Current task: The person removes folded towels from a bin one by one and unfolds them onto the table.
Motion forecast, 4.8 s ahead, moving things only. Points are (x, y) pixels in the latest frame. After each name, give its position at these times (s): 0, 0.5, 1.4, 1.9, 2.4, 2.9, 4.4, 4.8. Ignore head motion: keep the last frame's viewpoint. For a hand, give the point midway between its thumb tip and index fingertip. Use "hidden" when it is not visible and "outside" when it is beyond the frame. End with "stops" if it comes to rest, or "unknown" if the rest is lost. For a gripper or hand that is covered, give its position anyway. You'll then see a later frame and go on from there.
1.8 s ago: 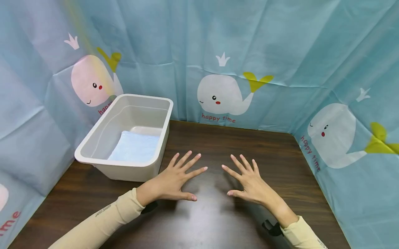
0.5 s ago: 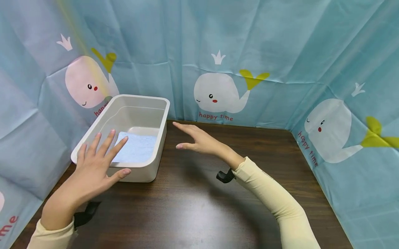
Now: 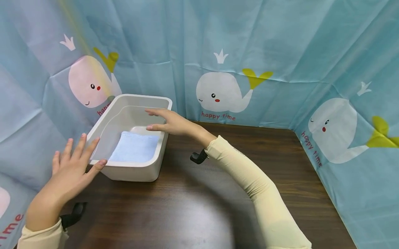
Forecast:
right hand: (141, 119) (124, 109) (118, 110) (121, 118) (118, 120) (119, 120) (123, 136) unknown

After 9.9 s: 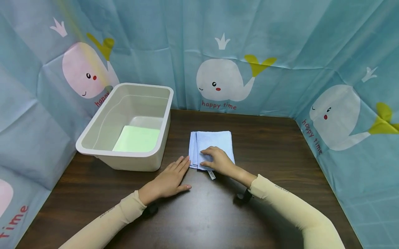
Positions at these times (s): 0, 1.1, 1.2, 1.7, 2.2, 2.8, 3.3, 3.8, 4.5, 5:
light blue towel: (211, 147) (211, 147) (212, 146) (212, 147) (212, 146) (210, 150) (217, 152) (220, 151) (218, 156) (217, 157)
right hand: (196, 159) (190, 160) (191, 159) (192, 160) (193, 159) (215, 146) (245, 145) (260, 156) (257, 172) (257, 173)

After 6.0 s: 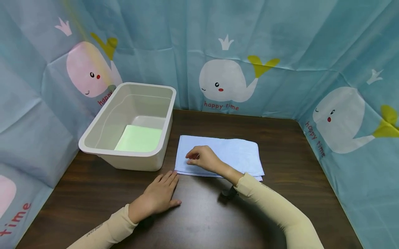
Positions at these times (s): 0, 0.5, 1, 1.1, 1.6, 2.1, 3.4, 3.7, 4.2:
right hand: (183, 161) (172, 170) (172, 167) (172, 165) (177, 150) (180, 131) (186, 117) (187, 118) (207, 118)

